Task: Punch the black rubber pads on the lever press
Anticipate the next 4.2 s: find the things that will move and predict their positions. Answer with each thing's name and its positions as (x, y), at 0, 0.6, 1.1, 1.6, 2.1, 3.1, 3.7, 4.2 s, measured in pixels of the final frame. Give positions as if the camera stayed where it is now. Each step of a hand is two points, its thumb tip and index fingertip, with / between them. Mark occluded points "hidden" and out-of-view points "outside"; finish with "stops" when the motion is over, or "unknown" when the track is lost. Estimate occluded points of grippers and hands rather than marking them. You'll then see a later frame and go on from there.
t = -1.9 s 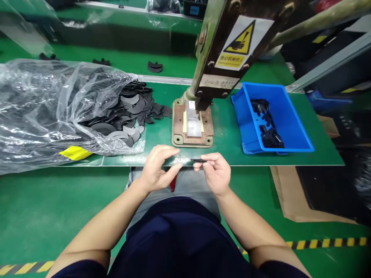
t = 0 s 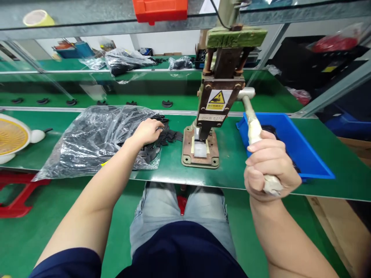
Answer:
curved black rubber pad: hidden (168, 127) (173, 119) (192, 139) (195, 144) (199, 143) stops
curved black rubber pad: hidden hidden hidden hidden hidden hidden (166, 132) (176, 125)
left hand: (163, 131)/(166, 128) (168, 133)/(172, 129) (177, 125)/(175, 126) (199, 141)/(191, 140) (202, 141)/(197, 142) (165, 132)/(168, 129) (164, 137)/(169, 132) (173, 128)/(175, 126)

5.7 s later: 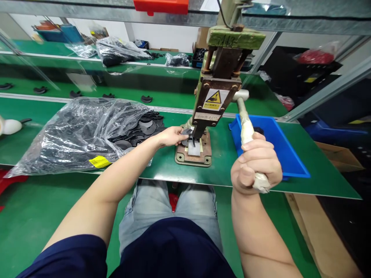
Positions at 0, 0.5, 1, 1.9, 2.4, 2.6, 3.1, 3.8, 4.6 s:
press lever with taped handle: (248, 133) (248, 134) (261, 129) (326, 71) stops
curved black rubber pad: (194, 141) (194, 141) (194, 141) (193, 157) (189, 151) (188, 155) hidden hidden hidden
curved black rubber pad: (186, 132) (187, 133) (187, 134) (175, 162) (178, 161) (179, 165) (171, 137) (176, 104) (176, 104)
left hand: (191, 138)/(183, 137) (192, 138)/(184, 138) (192, 138)/(186, 139) (190, 156)/(180, 159) (184, 153)/(175, 153) (187, 155)/(174, 161) (176, 134)/(169, 139) (171, 116)/(168, 119) (173, 157)/(172, 157)
right hand: (243, 167)/(245, 169) (248, 166)/(245, 170) (266, 162)/(261, 152) (185, 160)/(186, 159) (187, 161)/(187, 159) (186, 164)/(187, 162) (200, 164)/(200, 154) (258, 150)/(260, 145) unknown

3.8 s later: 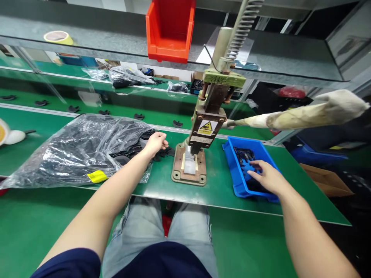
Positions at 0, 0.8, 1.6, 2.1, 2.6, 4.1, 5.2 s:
press lever with taped handle: (287, 120) (287, 120) (287, 120) (287, 120) (287, 124) (234, 161) (237, 162)
thin black strip: hidden hidden (183, 193) (188, 191) (189, 158) hidden hidden
curved black rubber pad: hidden hidden hidden hidden hidden (161, 143) (186, 159)
left hand: (169, 135)/(166, 137) (169, 174)/(168, 174) (182, 198)/(186, 192) (187, 195)/(185, 190) (185, 157)/(186, 157) (159, 148)/(164, 143) (189, 158)/(182, 156)

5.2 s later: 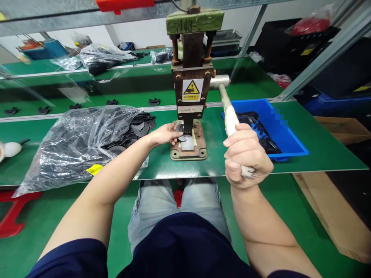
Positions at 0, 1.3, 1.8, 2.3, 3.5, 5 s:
press lever with taped handle: (232, 124) (230, 121) (229, 120) (230, 122) (227, 122) (285, 38)
curved black rubber pad: hidden hidden hidden (161, 132) (178, 128) (172, 157)
left hand: (186, 135)/(178, 134) (190, 133)/(185, 133) (177, 125)/(177, 129) (162, 134)/(158, 129) (182, 131)/(174, 134) (180, 156)/(170, 159)

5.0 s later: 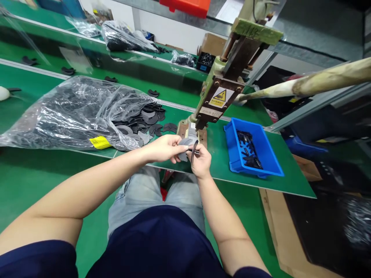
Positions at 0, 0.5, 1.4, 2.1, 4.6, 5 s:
curved black rubber pad: (185, 148) (184, 150) (189, 147) (188, 106) (176, 95) (176, 95)
thin black strip: hidden hidden hidden hidden (254, 143) (221, 150)
left hand: (193, 149)/(181, 150) (194, 151)/(184, 151) (188, 142)/(179, 143) (184, 107)/(180, 108) (171, 141)/(170, 143) (170, 136)/(171, 132)

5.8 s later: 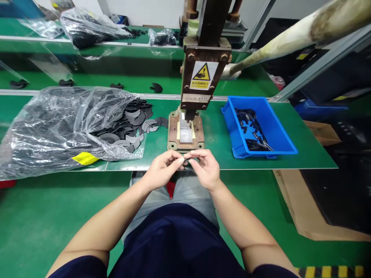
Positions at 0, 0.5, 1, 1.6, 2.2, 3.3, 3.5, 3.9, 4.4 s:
press lever with taped handle: (290, 40) (290, 40) (281, 96) (241, 112) stops
thin black strip: (187, 159) (181, 126) (186, 126) hidden hidden hidden hidden hidden hidden
curved black rubber pad: hidden hidden hidden (144, 118) (150, 113) (185, 125) stops
left hand: (185, 161)/(183, 162) (179, 127)/(178, 126) (183, 127)/(184, 124) (149, 124)/(149, 117) (151, 118)/(151, 117) (190, 126)/(183, 123) (187, 119)/(181, 120) (154, 127)/(148, 121) (160, 129)/(156, 127)
right hand: (190, 162)/(190, 153) (349, 82)/(334, 44) (284, 108)/(285, 123) (229, 146)/(237, 154) (229, 149)/(237, 155) (234, 152)/(237, 155) (230, 152)/(237, 154) stops

